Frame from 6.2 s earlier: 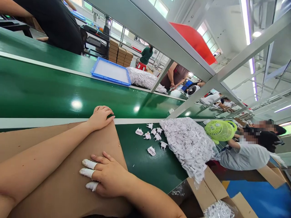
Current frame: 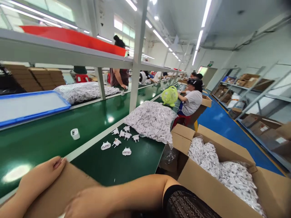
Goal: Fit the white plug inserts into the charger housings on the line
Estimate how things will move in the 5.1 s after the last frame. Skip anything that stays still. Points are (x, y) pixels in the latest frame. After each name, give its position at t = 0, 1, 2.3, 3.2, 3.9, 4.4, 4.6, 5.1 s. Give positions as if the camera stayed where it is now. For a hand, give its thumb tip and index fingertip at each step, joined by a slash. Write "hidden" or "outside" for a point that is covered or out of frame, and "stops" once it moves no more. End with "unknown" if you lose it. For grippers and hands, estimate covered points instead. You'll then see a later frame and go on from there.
white charger housing: (75, 134) (58, 144) outside outside outside outside outside outside
white two-pin plug insert: (106, 146) (93, 160) (63, 209) (60, 215) outside hidden hidden hidden
left hand: (67, 159)/(59, 171) (65, 139)/(53, 148) (76, 203)/(74, 200) (74, 203)/(72, 198) (26, 173)/(15, 175) (35, 170)/(24, 162) (35, 170)/(28, 169) (15, 176)/(4, 179)
right hand: outside (95, 165)/(95, 162) (76, 194)/(62, 197) unknown

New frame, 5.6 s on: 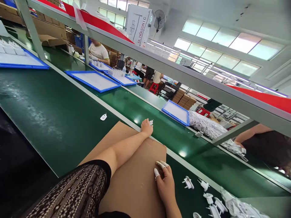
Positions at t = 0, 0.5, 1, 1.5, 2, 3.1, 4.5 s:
white charger housing: (151, 124) (142, 119) stops
white two-pin plug insert: (151, 122) (144, 116) stops
left hand: (153, 125)/(150, 120) (161, 134)/(164, 130) (163, 146)/(162, 140) (164, 144)/(162, 139) (164, 138)/(161, 136) (163, 145)/(162, 140) (163, 142)/(161, 138)
right hand: (157, 169)/(156, 163) (156, 170)/(155, 163) (156, 170)/(155, 164) (156, 170)/(155, 162) (154, 162)/(156, 156) (156, 171)/(155, 164) (156, 171)/(155, 163)

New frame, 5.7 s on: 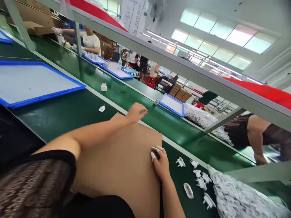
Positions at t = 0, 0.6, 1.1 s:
white two-pin plug insert: (102, 108) (102, 108) (118, 109)
left hand: (145, 112)/(145, 112) (106, 106)/(103, 108) (112, 103)/(109, 104)

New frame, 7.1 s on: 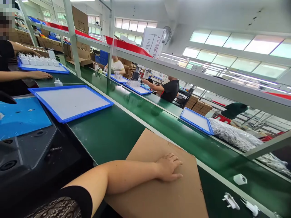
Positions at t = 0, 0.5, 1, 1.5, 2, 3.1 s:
white two-pin plug insert: (231, 201) (231, 201) (231, 201) (231, 201) (229, 189) (191, 177)
left hand: (183, 178)/(183, 165) (181, 178)/(181, 168) (182, 170)/(183, 166) (183, 175)/(184, 164) (186, 177)/(185, 167) (205, 184)/(194, 177)

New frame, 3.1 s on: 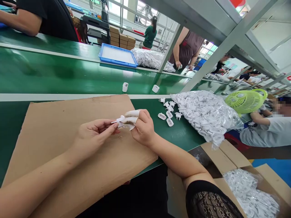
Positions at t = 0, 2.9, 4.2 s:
white two-pin plug insert: (121, 122) (133, 136) (111, 129)
left hand: (121, 124)/(117, 122) (123, 147)/(126, 137) (100, 115)/(107, 129)
right hand: (128, 122)/(123, 122) (138, 144)/(133, 130) (108, 138)/(106, 115)

